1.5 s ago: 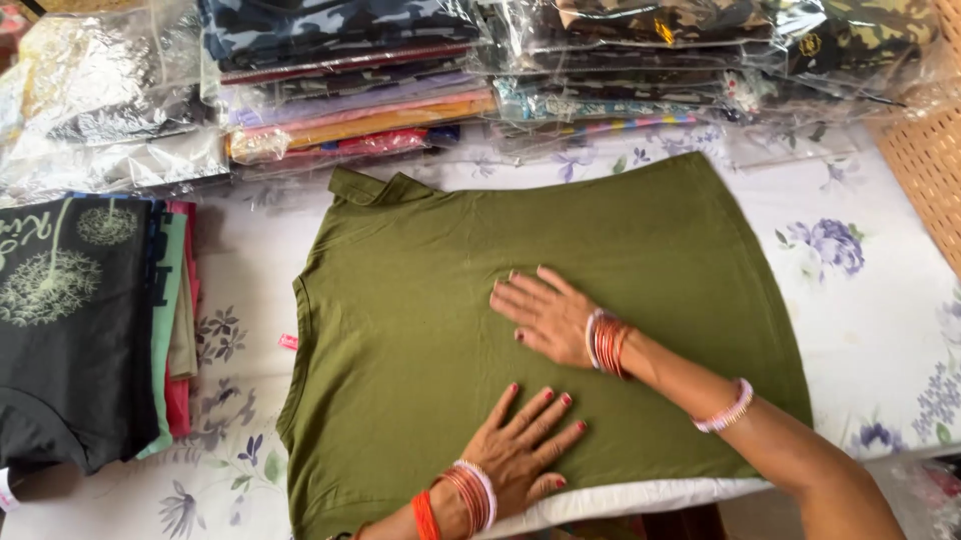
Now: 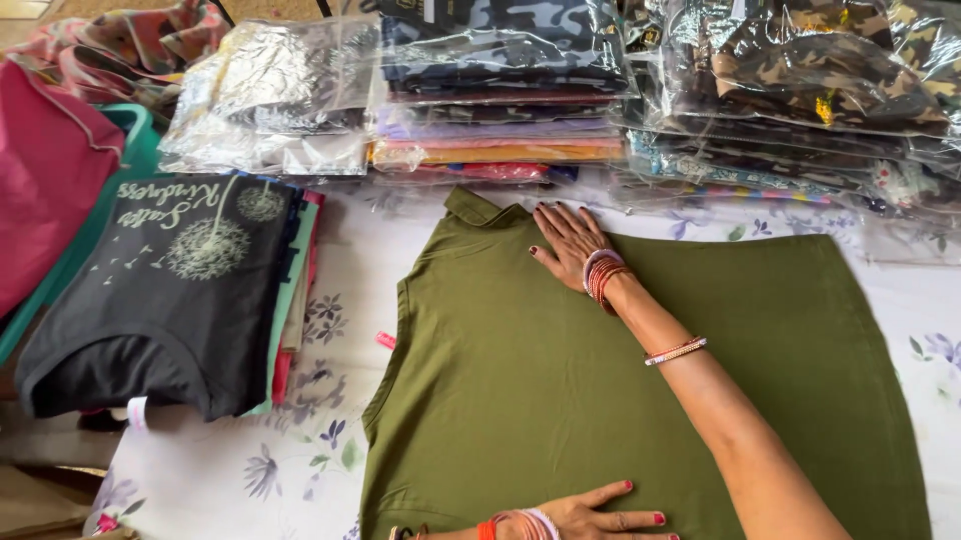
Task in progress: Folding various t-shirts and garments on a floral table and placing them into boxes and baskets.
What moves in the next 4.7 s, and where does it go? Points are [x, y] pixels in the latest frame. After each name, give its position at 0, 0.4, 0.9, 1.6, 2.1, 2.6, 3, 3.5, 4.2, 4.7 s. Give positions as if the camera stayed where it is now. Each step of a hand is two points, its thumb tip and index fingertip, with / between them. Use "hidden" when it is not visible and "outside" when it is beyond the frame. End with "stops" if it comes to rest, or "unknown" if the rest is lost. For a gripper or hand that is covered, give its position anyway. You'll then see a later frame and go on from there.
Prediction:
olive green t-shirt: [623, 390] [623, 390] [623, 390] [623, 390] [623, 390] [623, 390] [623, 390] [623, 390] [616, 384] [601, 376]
left hand: outside [568, 370]/[574, 361] [471, 248]/[452, 218] [573, 336]/[562, 287] [452, 287]/[431, 253] [606, 461]/[596, 390] [411, 446]/[376, 400] [311, 517]/[299, 503] outside outside
right hand: [534, 251]/[538, 208] [552, 344]/[550, 291] [786, 269]/[817, 235] [600, 372]/[613, 319] [845, 355]/[890, 318] [617, 473]/[628, 407] [853, 522]/[896, 469] outside/[898, 515] outside outside

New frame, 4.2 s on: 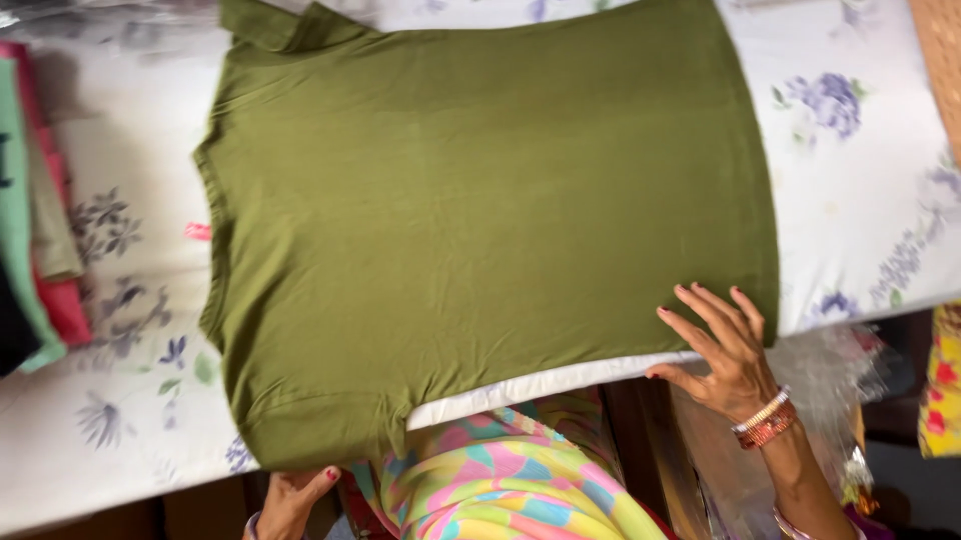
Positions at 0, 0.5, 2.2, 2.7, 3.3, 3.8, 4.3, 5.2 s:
olive green t-shirt: [488, 210] [468, 206] [466, 171] [462, 174] [472, 168] [479, 174] [492, 171] [475, 162]
left hand: [330, 475]/[324, 438] [214, 496]/[217, 474] [205, 310]/[187, 303] [192, 316]/[197, 321] [208, 329]/[190, 300] [163, 362]/[154, 342] [238, 339]/[195, 304] [294, 342]/[257, 288]

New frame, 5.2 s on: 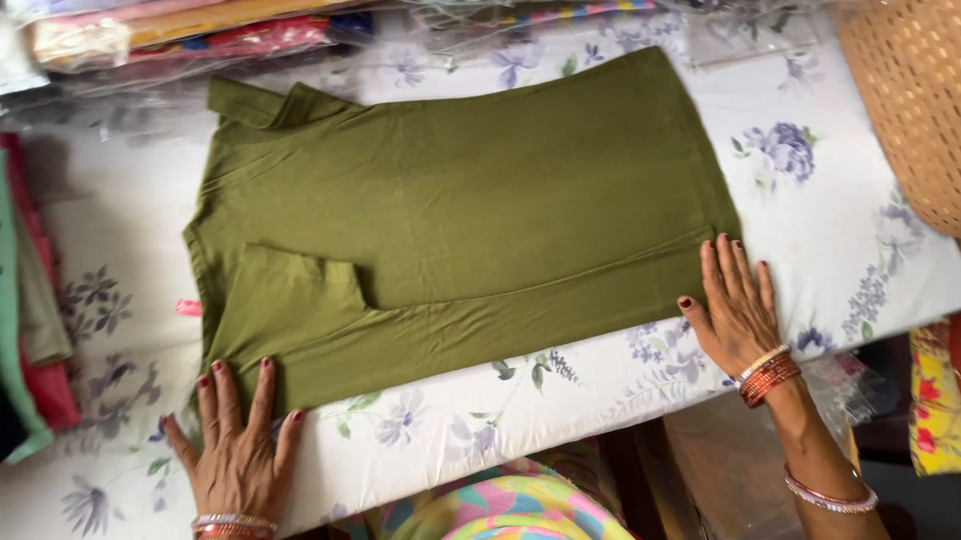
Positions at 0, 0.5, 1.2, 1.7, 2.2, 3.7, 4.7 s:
olive green t-shirt: [458, 233] [458, 233] [458, 233] [458, 233] [458, 233] [485, 251] [478, 268]
left hand: [296, 414]/[259, 363] [499, 411]/[474, 328] [298, 402]/[244, 359] [218, 353]/[277, 337] [276, 254]/[283, 241] [275, 174]/[268, 158] [190, 285]/[181, 276]
right hand: [685, 301]/[711, 242] [506, 394]/[495, 317] [660, 284]/[679, 232] [361, 283]/[350, 234] [383, 238]/[365, 183] [655, 107]/[651, 100] [660, 202]/[649, 193]

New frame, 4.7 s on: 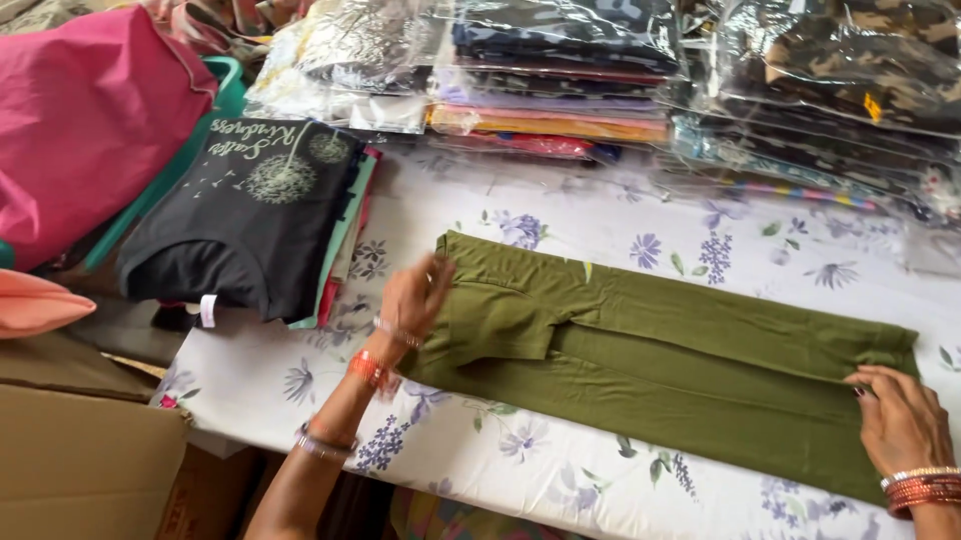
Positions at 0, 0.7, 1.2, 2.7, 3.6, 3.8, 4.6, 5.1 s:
olive green t-shirt: [653, 360] [641, 365] [647, 356] [630, 360] [646, 356] [646, 356] [656, 349] [663, 339]
left hand: [452, 274]/[446, 267] [457, 235]/[453, 224] [570, 282]/[583, 250] [500, 249]/[504, 219] [501, 246]/[504, 217] [489, 240]/[481, 198] [482, 225]/[499, 230] [521, 247]/[523, 237]
right hand: [868, 396]/[856, 381] [880, 409]/[859, 388] [655, 327]/[679, 270] [889, 331]/[912, 323] [850, 345]/[895, 314] [828, 331]/[851, 304] [561, 336]/[557, 328] [613, 347]/[626, 291]

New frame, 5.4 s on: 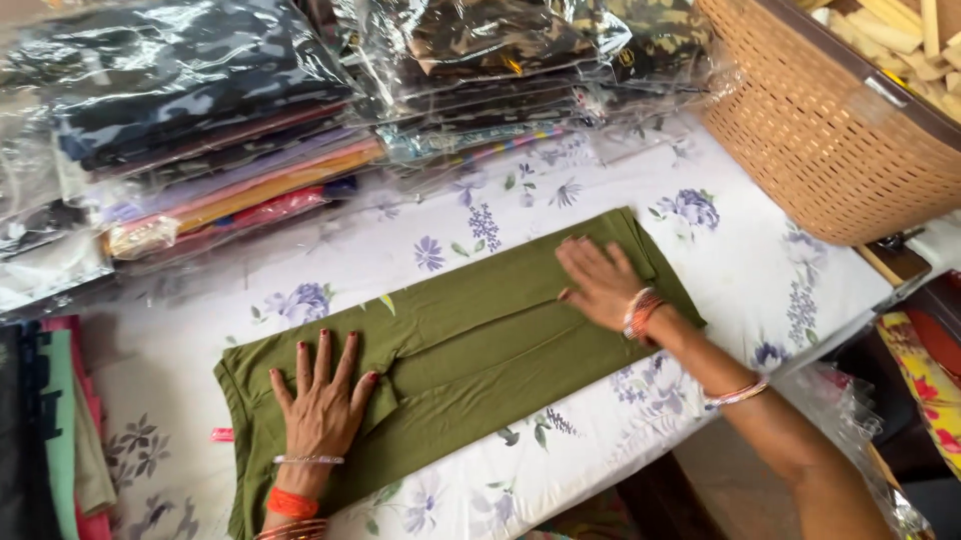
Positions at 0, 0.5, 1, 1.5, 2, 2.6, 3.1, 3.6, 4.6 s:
olive green t-shirt: [458, 357] [458, 357] [441, 365] [448, 364] [421, 385] [339, 416] [348, 393] [329, 416] [342, 398]
left hand: [373, 377]/[352, 334] [371, 377]/[350, 334] [366, 375]/[343, 335] [369, 372]/[341, 330] [418, 343]/[410, 303] outside outside outside [479, 436]/[477, 420]
right hand: [564, 291]/[565, 246] [627, 250]/[641, 216] [614, 261]/[647, 253] [624, 256]/[640, 246] [579, 244]/[557, 242] [326, 340]/[335, 314] [260, 408]/[288, 342] [252, 419]/[240, 396] [409, 281]/[406, 271]

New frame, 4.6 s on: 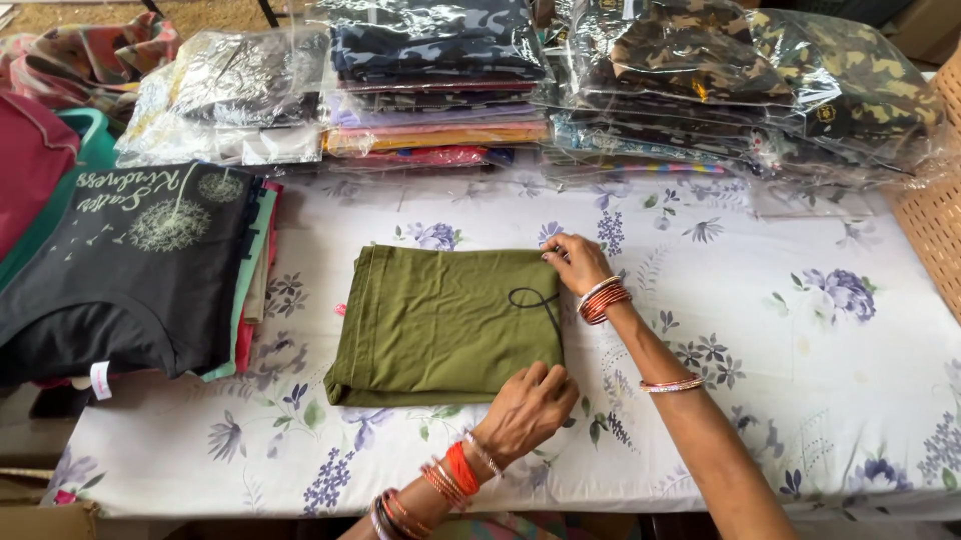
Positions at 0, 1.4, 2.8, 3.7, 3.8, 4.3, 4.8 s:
olive green t-shirt: [453, 326] [556, 328] stops
left hand: [560, 404]/[564, 390] [476, 425]/[496, 395] [480, 268]/[461, 257] [576, 281]/[544, 239] [574, 303]/[548, 256] [485, 273]/[469, 232] [499, 382]/[481, 332]
right hand: [547, 257]/[547, 249] [697, 392]/[697, 381] [610, 344]/[621, 290] [549, 308]/[545, 265] [561, 297]/[560, 254] [620, 261]/[639, 227] [633, 368]/[647, 320]

